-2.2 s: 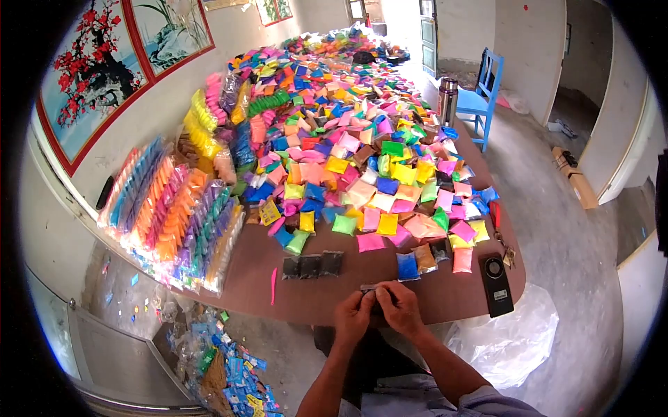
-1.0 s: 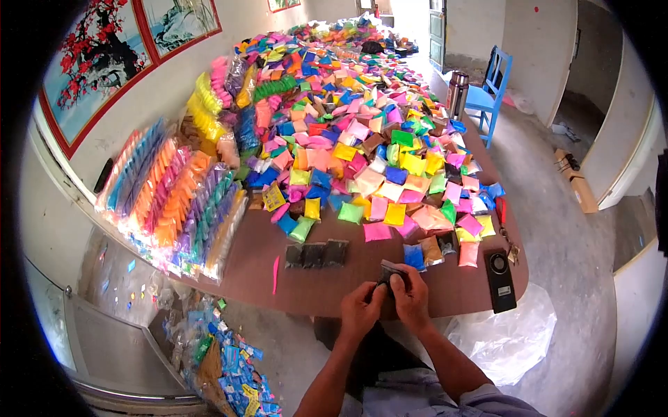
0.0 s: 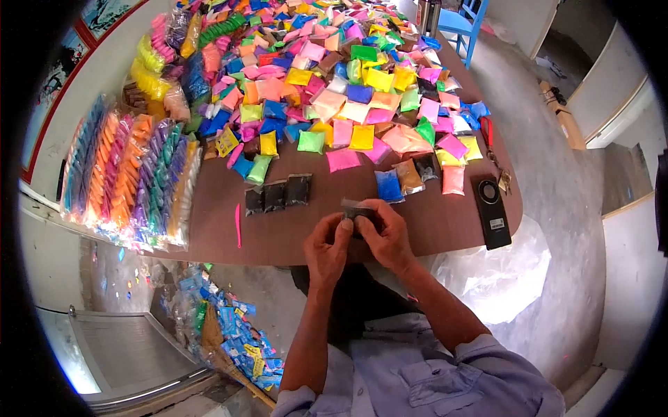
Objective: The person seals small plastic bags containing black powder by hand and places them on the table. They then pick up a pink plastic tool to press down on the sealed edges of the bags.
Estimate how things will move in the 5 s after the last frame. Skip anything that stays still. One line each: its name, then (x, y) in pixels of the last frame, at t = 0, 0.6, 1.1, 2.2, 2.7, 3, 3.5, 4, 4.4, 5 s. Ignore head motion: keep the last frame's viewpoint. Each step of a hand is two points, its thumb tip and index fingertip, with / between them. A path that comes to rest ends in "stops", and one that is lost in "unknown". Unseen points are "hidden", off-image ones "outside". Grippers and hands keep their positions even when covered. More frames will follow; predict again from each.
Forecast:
small plastic bag of black powder: (359, 214) (355, 221) (353, 225) (354, 215) (352, 216) (351, 218) (345, 227) stops
left hand: (346, 221)/(347, 217) (348, 221)/(350, 220) (342, 222)/(345, 221) (352, 227)/(351, 227) (353, 228)/(349, 222) stops

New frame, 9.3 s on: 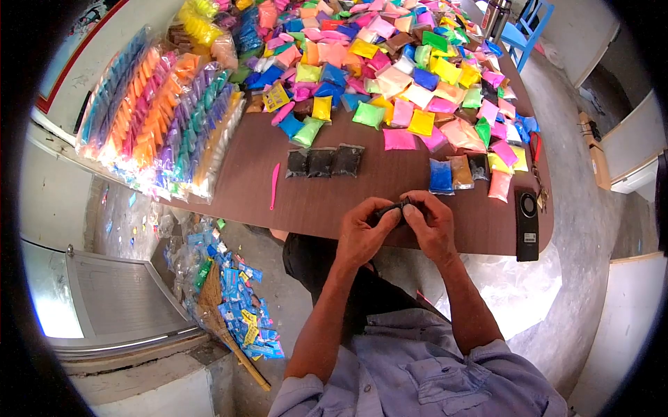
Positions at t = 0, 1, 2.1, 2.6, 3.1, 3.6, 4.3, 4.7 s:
small plastic bag of black powder: (394, 208) (398, 210) (416, 223) (412, 220) (410, 226) (403, 227) (402, 222) (406, 219)
left hand: (397, 213)/(395, 208) (400, 215)/(398, 210) (410, 228)/(403, 211) (402, 220)/(402, 218) (401, 225)/(402, 219) (401, 228)/(401, 224) (403, 230)/(395, 236) (407, 234)/(402, 232)
right hand: (407, 208)/(405, 201) (411, 205)/(407, 200) (425, 222)/(421, 213) (415, 219)/(411, 214) (417, 217)/(413, 216) (414, 215)/(410, 214) (417, 213)/(411, 212) (422, 211)/(416, 212)

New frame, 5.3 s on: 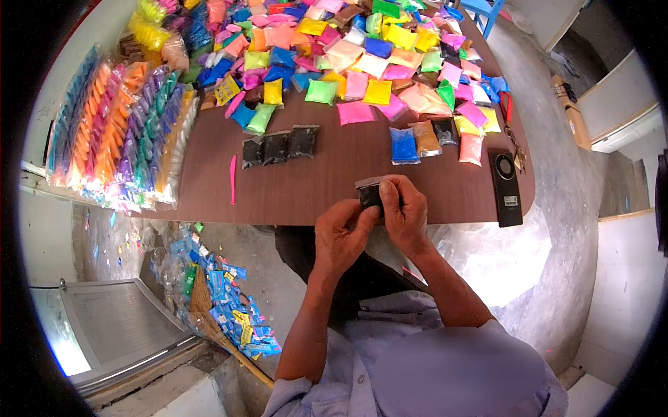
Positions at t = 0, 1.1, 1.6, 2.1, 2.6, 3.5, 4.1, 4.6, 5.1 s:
small plastic bag of black powder: (371, 194) (368, 202) (367, 206) (368, 207) (370, 208) (370, 209) (370, 208) stops
left hand: (375, 211)/(369, 211) (362, 205)/(363, 204) (358, 202)/(363, 200) (358, 204)/(362, 198) (362, 207)/(363, 201) (358, 204)/(361, 199) (364, 207)/(363, 200) stops
right hand: (386, 183)/(380, 184) (379, 189)/(378, 197) (376, 195)/(375, 197) (374, 196)/(374, 195) (373, 199)/(372, 196) (374, 199)/(373, 196) stops

